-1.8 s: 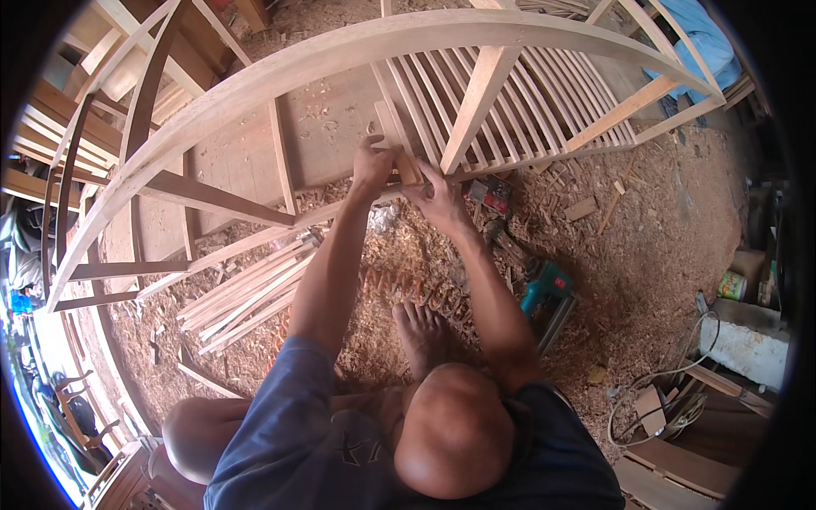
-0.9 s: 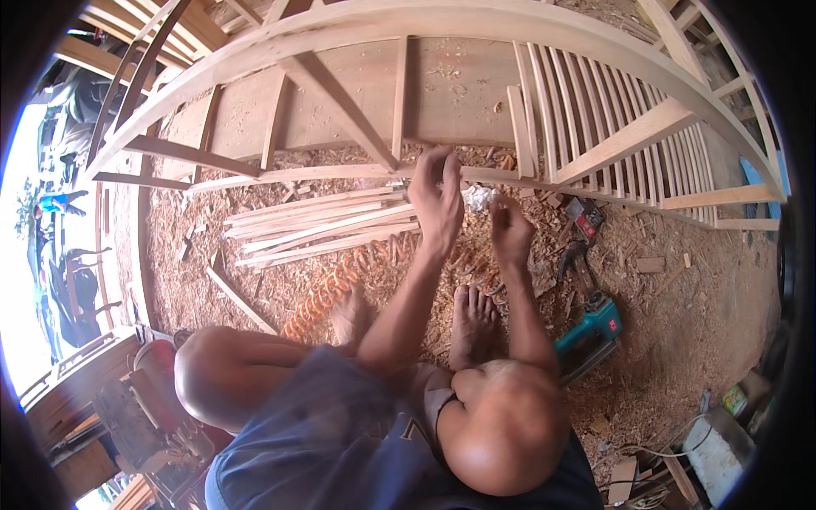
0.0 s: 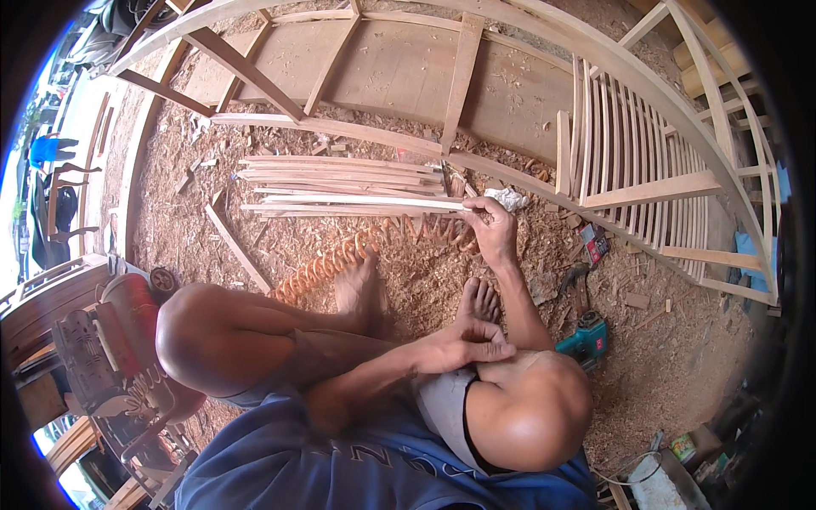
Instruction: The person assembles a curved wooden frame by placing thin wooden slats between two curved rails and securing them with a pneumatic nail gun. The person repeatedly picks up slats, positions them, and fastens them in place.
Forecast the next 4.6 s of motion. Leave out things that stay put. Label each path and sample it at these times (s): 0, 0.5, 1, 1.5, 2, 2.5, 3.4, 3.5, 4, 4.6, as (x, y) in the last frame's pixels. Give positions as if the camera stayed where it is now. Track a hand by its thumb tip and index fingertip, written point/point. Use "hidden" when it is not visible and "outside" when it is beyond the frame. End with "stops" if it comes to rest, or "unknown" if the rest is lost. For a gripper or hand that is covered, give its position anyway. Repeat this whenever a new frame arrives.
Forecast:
thin wooden slat: (363, 200) (431, 202) (597, 265) (457, 177) (474, 191) (508, 186) (468, 188) (475, 193) (483, 185) (490, 181)
left hand: (504, 347)/(501, 360) (439, 218)/(425, 190) (478, 261)/(478, 244) (456, 326)/(463, 328) (464, 335)/(470, 325) (468, 315)/(468, 309) (448, 288)/(462, 277) (450, 297)/(469, 287) (453, 296)/(465, 289) (461, 300)/(462, 289)
right hand: (462, 215)/(465, 206) (540, 223)/(543, 214) (727, 283)/(723, 260) (467, 244)/(467, 240) (476, 244)/(471, 231) (506, 168)/(505, 167) (459, 219)/(458, 212) (469, 212)/(464, 204) (480, 204)/(469, 196) (487, 199)/(470, 192)

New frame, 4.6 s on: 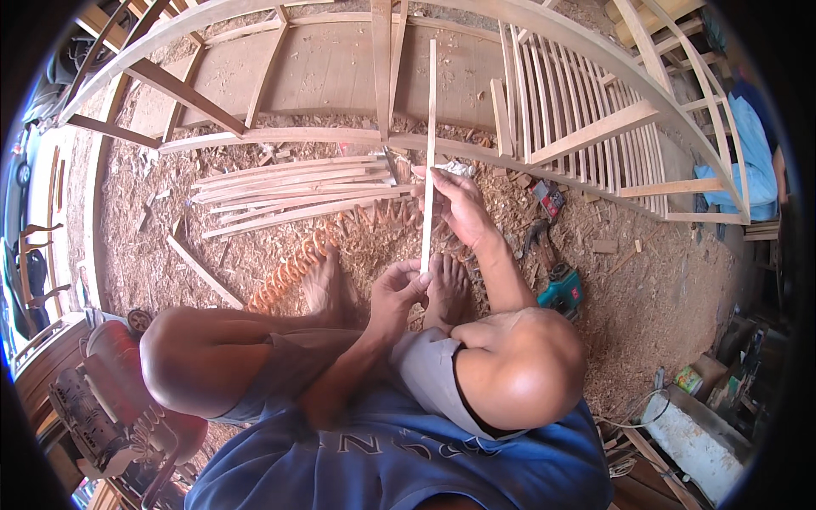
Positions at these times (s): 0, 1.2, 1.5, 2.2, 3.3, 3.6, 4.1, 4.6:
thin wooden slat: (431, 156) (426, 157) (427, 156) (430, 162) (486, 216) (518, 243) (522, 244) (483, 106)
left hand: (425, 274)/(425, 265) (419, 270)/(435, 267) (421, 269)/(432, 268) (423, 262)/(433, 257) (364, 289)/(350, 278) (361, 228)/(353, 226) (422, 136)/(427, 129) (490, 119)/(480, 117)
right hand: (432, 173)/(415, 171) (423, 179)/(419, 173) (428, 178)/(417, 174) (432, 177)/(422, 172) (567, 171)/(564, 152) (633, 260)/(639, 249) (597, 331)/(594, 331) (473, 186)/(462, 188)

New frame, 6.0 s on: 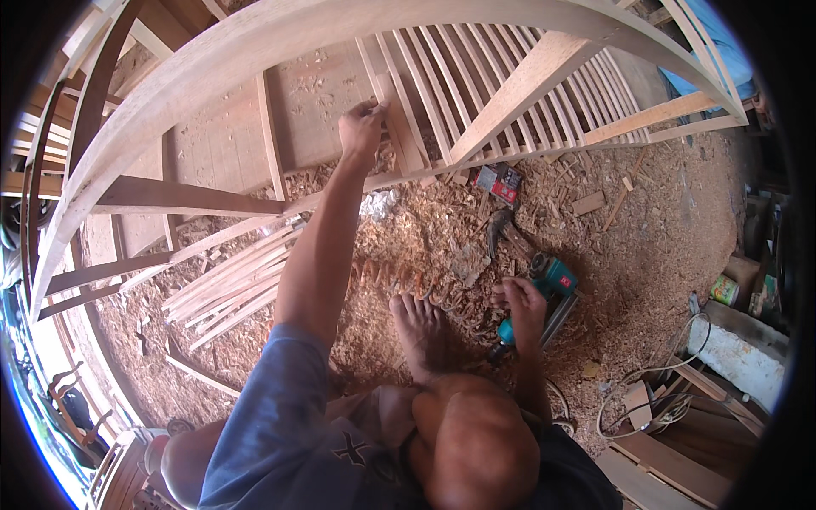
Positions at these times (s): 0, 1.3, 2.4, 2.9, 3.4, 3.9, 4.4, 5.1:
short wooden spacer block: (400, 124) (416, 118) (418, 115) (418, 115) (418, 116) (416, 120) (419, 116) (413, 107)
thin wooden slat: (380, 97) (383, 77) (378, 65) (378, 66) (380, 74) stops
teal pneumatic nail gun: (546, 291) (520, 264) (468, 176) (470, 179) (520, 265) (516, 327) (485, 352) (465, 366)
left hand: (388, 101)/(381, 103) (403, 102)/(396, 104) (406, 99)/(400, 103) (407, 100)/(400, 103) (413, 109)/(397, 109) (417, 115)/(418, 113) (422, 116)/(369, 101) (409, 83)/(395, 96)
right hand: (509, 284)/(505, 280) (505, 283)/(513, 284) (445, 196)/(467, 214) (447, 197)/(467, 214) (498, 283)/(507, 291) (466, 381)/(484, 379) (420, 444)/(418, 425) (405, 440)/(408, 421)

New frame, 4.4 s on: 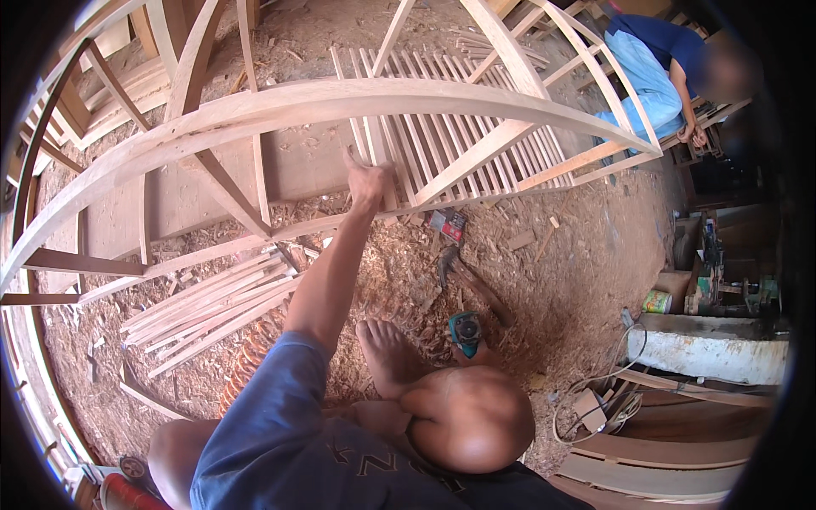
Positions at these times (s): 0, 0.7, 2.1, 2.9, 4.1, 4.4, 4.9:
short wooden spacer block: (385, 166) (384, 158) (356, 169) stops
thin wooden slat: hidden hidden hidden (230, 316) (216, 241) (344, 227) (307, 213)
teal pneumatic nail gun: (465, 333) (454, 343) (476, 331) (480, 324) (461, 321) (457, 323) (466, 325)
left hand: (389, 166)/(343, 149) (385, 137)/(369, 146) (350, 160)/(339, 164) (288, 288)/(286, 278) unknown
right hand: (425, 419)/(422, 400) (414, 415)/(416, 395) (409, 397)/(427, 390) (402, 399)/(425, 401) (453, 338)/(469, 331) (448, 345)/(465, 339) (458, 343)/(470, 337)

